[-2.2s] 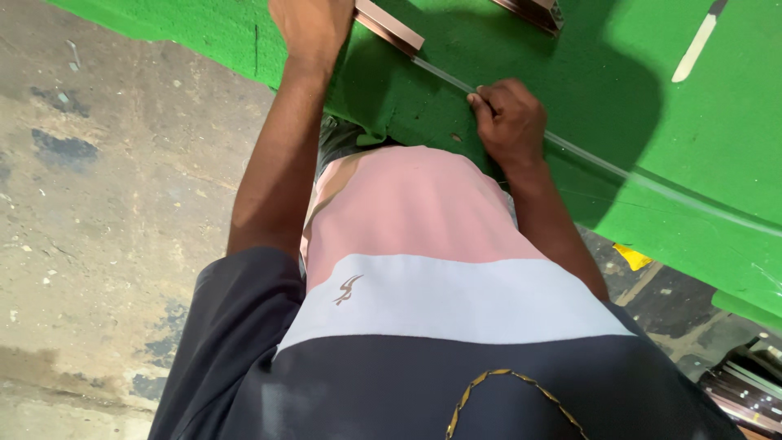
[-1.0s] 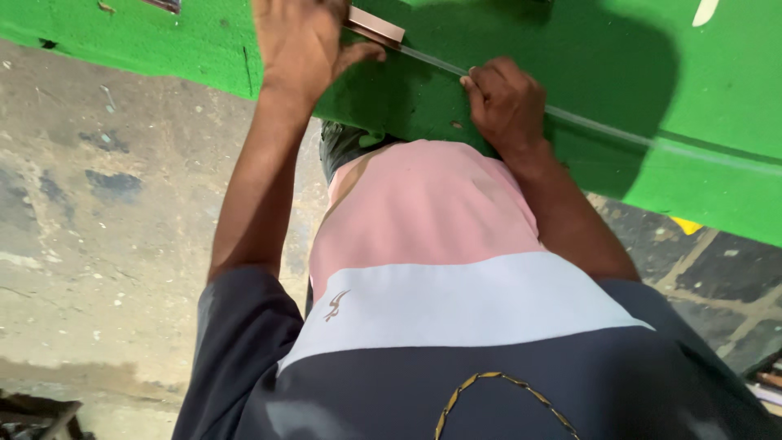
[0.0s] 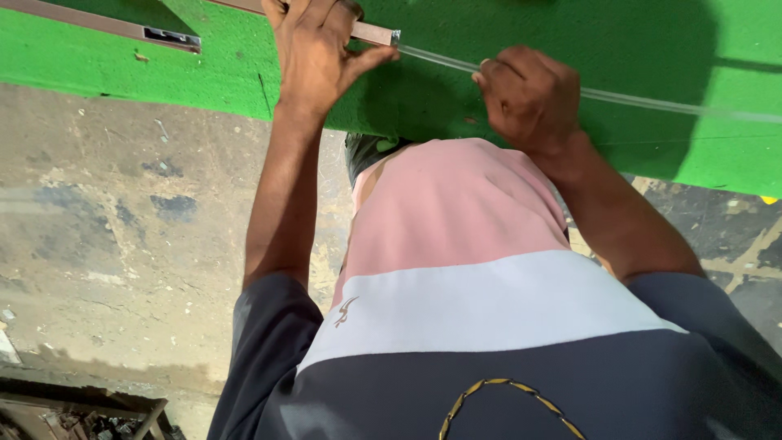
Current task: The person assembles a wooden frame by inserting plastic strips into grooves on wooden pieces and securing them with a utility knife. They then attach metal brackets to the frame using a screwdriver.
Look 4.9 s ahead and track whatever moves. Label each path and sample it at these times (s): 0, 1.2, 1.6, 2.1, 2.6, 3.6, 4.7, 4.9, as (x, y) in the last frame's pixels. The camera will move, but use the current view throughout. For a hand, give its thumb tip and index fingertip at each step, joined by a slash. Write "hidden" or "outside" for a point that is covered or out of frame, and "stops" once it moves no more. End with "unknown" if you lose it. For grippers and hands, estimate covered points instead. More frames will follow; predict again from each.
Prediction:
short copper-colored frame profile: (299, 16) (274, 1) (273, 2) (273, 1) (277, 2) (291, 4) outside outside
clear plastic strip: (599, 95) (610, 100) (608, 94) (608, 92) (616, 81) (629, 97) outside (772, 133)
left hand: (390, 56)/(352, 29) (402, 55)/(356, 12) (401, 53)/(359, 12) (396, 47)/(360, 13) (402, 45)/(367, 12) (405, 46)/(374, 7) (462, 23)/outside (476, 26)/outside
right hand: (479, 77)/(486, 76) (443, 72)/(446, 53) (433, 57)/(435, 46) (433, 54)/(435, 43) (431, 48)/(432, 39) (568, 80)/(568, 81) (666, 47)/(669, 44) (601, 39)/(603, 47)

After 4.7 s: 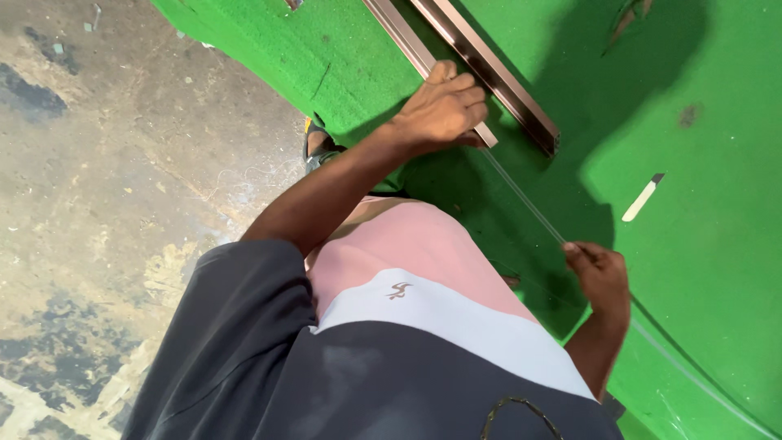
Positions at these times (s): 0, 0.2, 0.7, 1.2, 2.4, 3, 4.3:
short copper-colored frame profile: (413, 49) (420, 55) (411, 48) (409, 52) (359, 24) (363, 29) (369, 44)
clear plastic strip: (629, 318) (620, 324) (610, 309) (600, 291) (600, 291) (600, 291) (589, 259)
white-handled utility knife: (641, 198) (641, 198) (641, 198) (641, 198) hidden (460, 178) hidden
left hand: (481, 151)/(476, 121) (488, 159)/(482, 131) (485, 158)/(480, 131) (478, 158)/(476, 132) (451, 156)/(454, 135) (454, 153)/(455, 132) (454, 166)/(455, 145)
right hand: (566, 245)/(565, 244) (539, 217)/(535, 223) (522, 194)/(520, 199) (595, 171)/(610, 170) unknown

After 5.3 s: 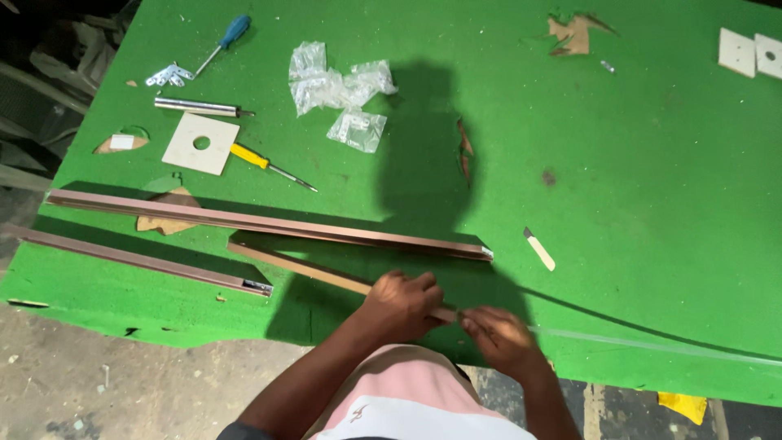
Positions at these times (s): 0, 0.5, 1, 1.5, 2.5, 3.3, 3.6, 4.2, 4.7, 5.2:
short copper-colored frame profile: (342, 282) (342, 288) (344, 285) (344, 281) (353, 264) (348, 269) (344, 273) (334, 283) stops
clear plastic strip: (635, 343) (636, 361) (644, 337) (670, 302) (654, 284) (654, 259) (664, 248) (637, 224) stops
white-handled utility knife: (539, 249) (539, 249) (539, 249) (539, 249) (539, 249) (539, 249) (539, 249) (539, 249) (537, 248) (524, 308)
left hand: (444, 325)/(430, 304) (446, 346)/(427, 326) (455, 339)/(433, 319) (461, 331)/(436, 314) (461, 292)/(445, 281) (457, 302)/(444, 290) (457, 307)/(442, 289) (463, 316)/(449, 288) stops
right hand: (467, 322)/(463, 315) (463, 337)/(465, 341) (478, 337)/(474, 335) (484, 331)/(475, 312) (483, 287)/(479, 286) (483, 286)/(485, 284) (494, 239)/(495, 237) (499, 265)/(507, 257) (529, 248)/(534, 235) (519, 306)/(513, 293)

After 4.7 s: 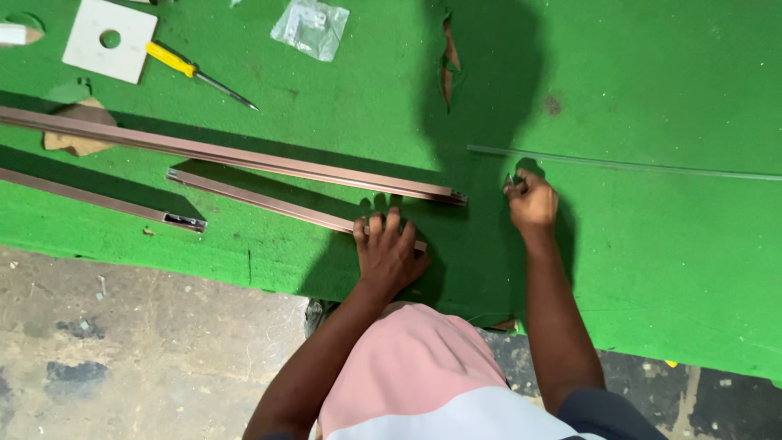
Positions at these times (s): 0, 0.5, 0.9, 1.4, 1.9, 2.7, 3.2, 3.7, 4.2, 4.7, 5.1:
short copper-colored frame profile: (296, 211) (289, 212) (334, 226) (346, 230) (356, 233) (349, 220) (324, 215) (292, 200) stops
white-handled utility knife: (518, 186) (485, 251) (473, 276) (442, 270) (444, 268) (446, 257) (508, 151) (506, 125) (506, 125) hidden hidden
left hand: (422, 252)/(408, 225) (420, 249)/(410, 224) (419, 272)/(415, 230) (420, 274)/(414, 237) (423, 263)/(415, 238) (428, 251)/(419, 236) (404, 271)/(391, 255) (297, 330)/(291, 330) (246, 432)/outside (129, 439)/outside (70, 392)/(81, 397)
right hand: (510, 185)/(519, 171) (481, 249)/(476, 234) (467, 274)/(468, 268) (444, 275)/(440, 263) (442, 267)/(442, 264) (441, 262)/(442, 258) (502, 173)/(503, 165) (316, 252)/(310, 240) (218, 288)/(226, 289) (73, 240)/(71, 236) (74, 250)/(78, 245)

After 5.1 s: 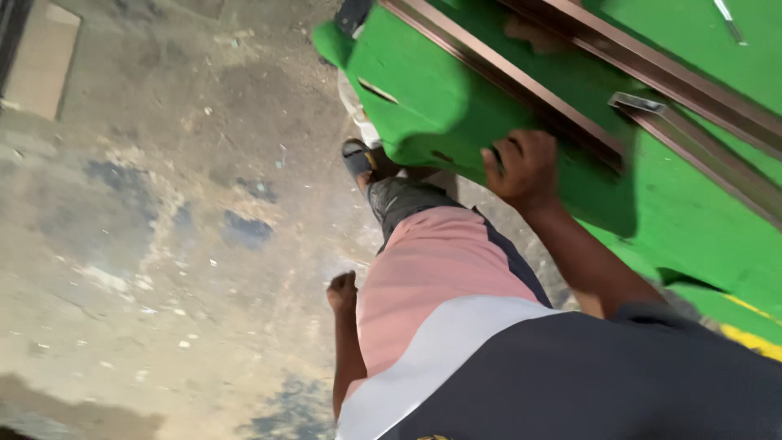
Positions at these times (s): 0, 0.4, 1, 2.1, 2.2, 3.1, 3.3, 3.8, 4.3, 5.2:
long copper-colored frame profile: (660, 73) (660, 73) (660, 73) (660, 73) (660, 73) outside outside outside outside outside
left hand: (351, 261)/(350, 267) (254, 186)/(261, 200) (186, 29)/(187, 27) outside outside outside outside outside outside outside
right hand: (486, 153)/(498, 150) (483, 167)/(495, 163) (388, 70)/(441, 100) (388, 62)/(413, 77) (386, 49)/(409, 73) outside outside outside outside outside

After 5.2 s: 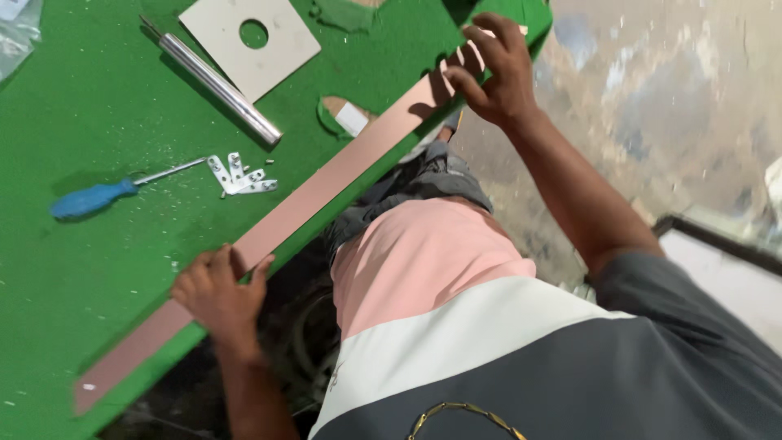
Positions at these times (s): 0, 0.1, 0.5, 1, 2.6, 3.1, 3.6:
long copper-colored frame profile: (305, 202) (298, 208) (353, 167) (353, 167) (346, 172) (345, 174) (338, 176)
left hand: (271, 256)/(224, 248) (291, 250)/(239, 238) (491, 61)/(445, 47) (436, 20)/outside (459, 105)/(425, 74) (461, 104)/(430, 74) (461, 101)/(431, 69)
right hand: (449, 73)/(468, 26) outside outside outside unknown

